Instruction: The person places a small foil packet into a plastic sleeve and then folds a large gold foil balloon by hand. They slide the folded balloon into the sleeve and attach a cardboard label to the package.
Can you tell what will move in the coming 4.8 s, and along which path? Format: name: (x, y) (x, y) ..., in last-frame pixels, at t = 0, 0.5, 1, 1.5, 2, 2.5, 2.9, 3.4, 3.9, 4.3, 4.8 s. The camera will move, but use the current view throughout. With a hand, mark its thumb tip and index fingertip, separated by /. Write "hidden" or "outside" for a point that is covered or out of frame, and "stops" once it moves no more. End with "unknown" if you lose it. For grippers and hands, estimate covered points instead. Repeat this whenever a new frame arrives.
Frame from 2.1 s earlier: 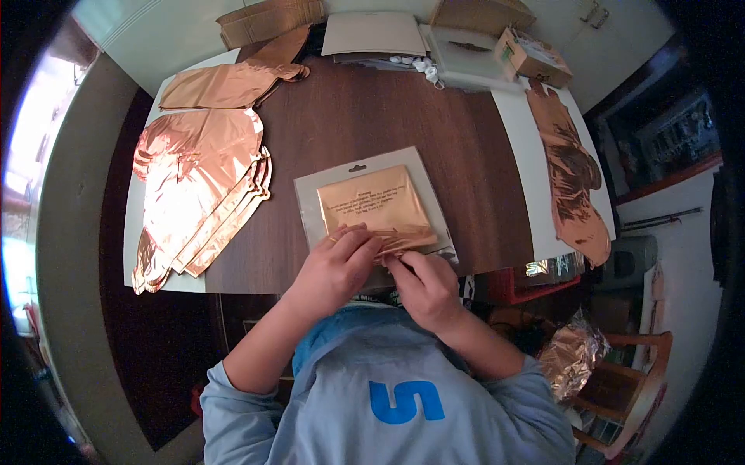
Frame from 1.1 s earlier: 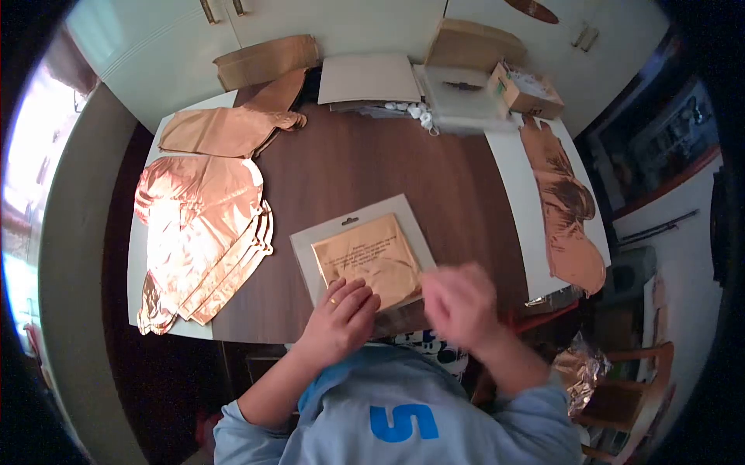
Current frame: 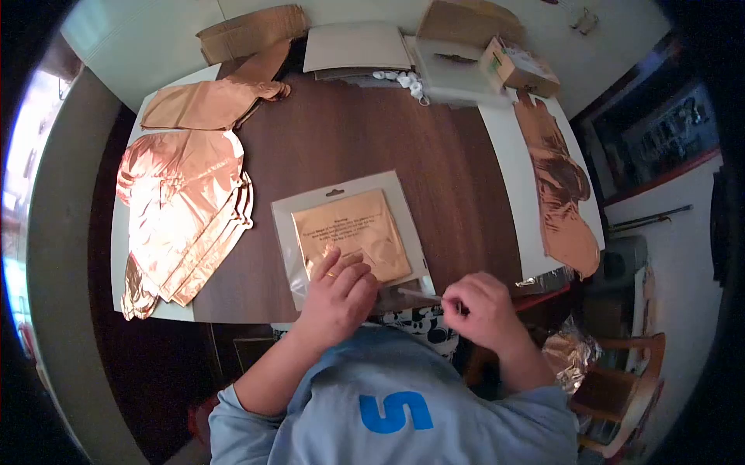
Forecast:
plastic sleeve with folded gold balloon and card: (348, 241) (354, 246) (355, 249) (357, 246) (358, 248) (359, 251) (355, 251) (348, 255) stops
thin adhesive backing strip: (417, 296) (409, 288) (411, 290) (413, 291) (414, 293) (409, 297) (314, 337) (304, 349) hidden hidden hidden
left hand: (369, 286)/(372, 279) (377, 290)/(377, 282) (378, 296)/(377, 291) (375, 299)/(375, 290) (383, 315)/(400, 298) (392, 326)/(404, 302) (295, 348)/(296, 346) (274, 337)/(287, 334) (245, 361)/(249, 352) (262, 366)/(264, 366) (305, 348)/(292, 337)
right hand: (447, 301)/(452, 301) (415, 295)/(423, 279) (427, 295)/(409, 271) (431, 300)/(427, 283) (432, 309)/(437, 304) (416, 341)/(424, 334) (410, 326)/(415, 318) (409, 325)/(415, 319) (407, 324)/(411, 316) (409, 332)/(412, 320) (420, 324)/(407, 289)

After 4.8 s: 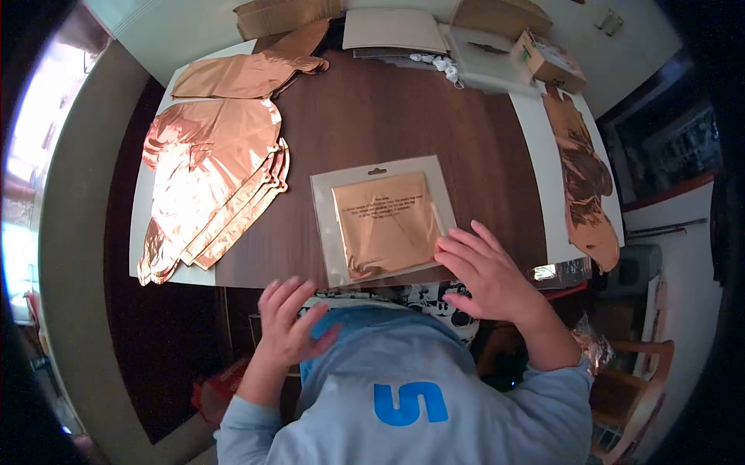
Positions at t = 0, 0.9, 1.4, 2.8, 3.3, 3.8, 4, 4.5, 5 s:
plastic sleeve with folded gold balloon and card: (384, 222) (397, 226) (397, 219) (392, 218) (398, 217) (394, 222) (389, 227) (392, 224) (390, 230)
left hand: (331, 316)/(321, 302) (373, 284)/(376, 263) (373, 279)/(380, 264) (375, 281)/(382, 259) (373, 277)/(380, 259) (368, 307)/(370, 281) (355, 302)/(358, 285) (348, 282)/(337, 281) (373, 279)/(389, 247)
right hand: (450, 297)/(441, 258) (403, 314)/(407, 286) (374, 310)/(389, 270) (389, 317)/(393, 284) (365, 311)/(380, 269) (446, 305)/(451, 275) (453, 288)/(451, 265) (449, 265)/(463, 258) (458, 276)/(480, 265)

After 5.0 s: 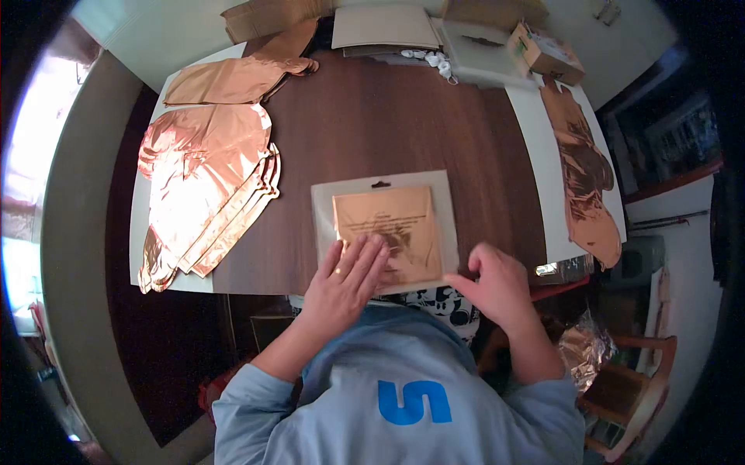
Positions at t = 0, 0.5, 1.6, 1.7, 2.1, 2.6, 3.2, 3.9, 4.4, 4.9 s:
plastic sleeve with folded gold balloon and card: (384, 234) (454, 297) hidden hidden hidden hidden hidden hidden hidden hidden
gold foil letter A balloon: (205, 180) (205, 180) (205, 180) (205, 180) (200, 165) (196, 159) (228, 142) (368, 168) (404, 174) (419, 175)
left hand: (368, 283)/(383, 251) (407, 334)/(436, 313) (242, 261)/(236, 249) (209, 239)/(201, 228) (196, 207)/(192, 208) (195, 196)/(191, 183) (202, 187)/(182, 170) (239, 140)/(234, 114) (353, 201)/(363, 156) (372, 171)/(384, 136)
right hand: (454, 278)/(477, 267) (521, 259)/(500, 248) (537, 278)/(539, 272) (510, 312)/(510, 307) (375, 258)/(379, 254) (212, 163)/(219, 160) (318, 132)/(296, 131) (427, 204)/(410, 157) (541, 112)/(544, 116) (560, 121)/(563, 125)

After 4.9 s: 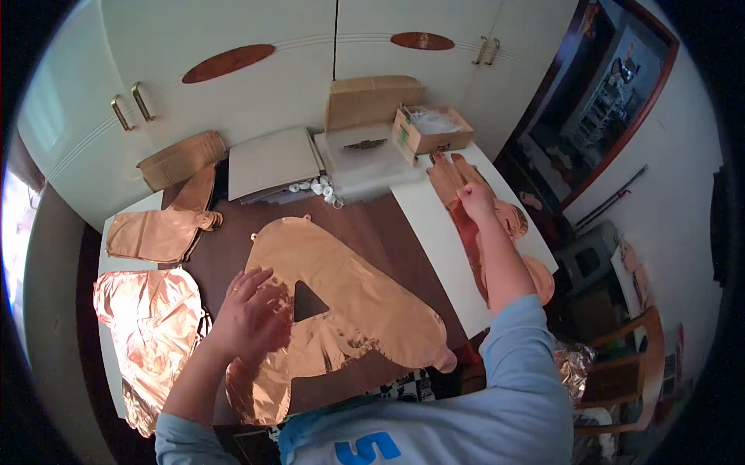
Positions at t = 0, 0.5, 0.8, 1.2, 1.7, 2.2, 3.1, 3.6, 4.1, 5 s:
gold foil letter A balloon: (326, 302) (271, 346) stops
long gold foil letter balloon: (483, 221) (472, 226) (472, 222) (563, 226) (623, 224) (305, 313) stops
angled gold foil letter balloon: (163, 230) (163, 230) (163, 230) (163, 230) (163, 230) (163, 230) (161, 229) (163, 228) (163, 227) (189, 198)
left hand: (278, 321)/(278, 291) (351, 281)/(358, 262) (460, 218)/(458, 197) (468, 240)/(456, 197) (463, 226)/(455, 196) (213, 288)/(214, 277) (200, 223)/(201, 223) (197, 210)/(195, 207) (193, 222)/(195, 211) (158, 199)/(157, 202)
right hand: (455, 193)/(460, 194) (460, 189)/(462, 191) (465, 185)/(467, 188) (588, 202)/(584, 200) (613, 164)/(607, 160) (272, 229)/(283, 227) (224, 220)/(225, 217) (218, 223)/(218, 221) (213, 221)/(215, 221) (196, 230)/(194, 211)

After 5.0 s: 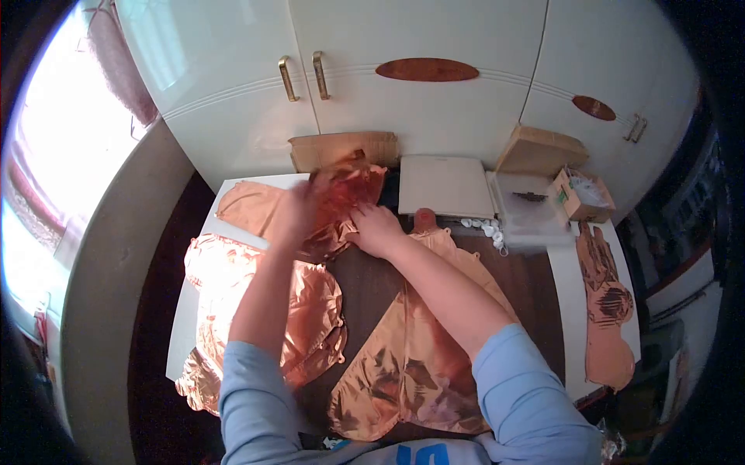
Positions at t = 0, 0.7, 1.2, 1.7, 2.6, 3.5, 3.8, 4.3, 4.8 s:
angled gold foil letter balloon: (340, 192) (330, 176) (556, 304) (545, 266) (474, 378) (471, 368) stops
left hand: (312, 184)/(307, 187) (291, 195)/(291, 172) (416, 407)/(427, 379) (430, 425)/(436, 386) (412, 411)/(421, 375) (421, 377)/(422, 344) (417, 369)/(420, 336) (417, 370)/(415, 335) (426, 367)/(428, 340)
right hand: (348, 232)/(351, 210) (341, 192)/(323, 93) (647, 184)/(640, 155) (608, 164)/(605, 146) (487, 443)/(487, 434) (478, 443)/(479, 432) (480, 442)/(481, 431) (483, 443)/(484, 431) (478, 446)/(479, 434)

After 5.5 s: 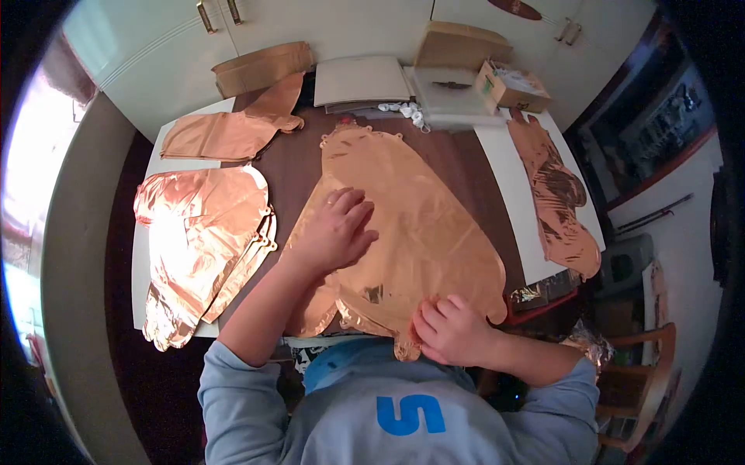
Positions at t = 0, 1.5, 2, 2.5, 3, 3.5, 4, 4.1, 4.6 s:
angled gold foil letter balloon: (410, 232) (400, 245) (392, 248) (393, 246) (397, 244) (401, 250) stops
left hand: (373, 234)/(370, 208) (377, 234)/(373, 203) (365, 226)/(362, 194) (341, 204)/(321, 181) (346, 194)/(325, 177) (383, 228)/(385, 210) (379, 229)/(382, 216) (379, 230)/(381, 215) (371, 239)/(377, 216)
right hand: (423, 340)/(423, 317) (401, 215)/(396, 186) (396, 222)/(392, 181) (397, 222)/(392, 179) (391, 225)/(386, 182) (391, 224)/(385, 182) (404, 211)/(397, 177) (402, 214)/(395, 181) (400, 224)/(394, 183)

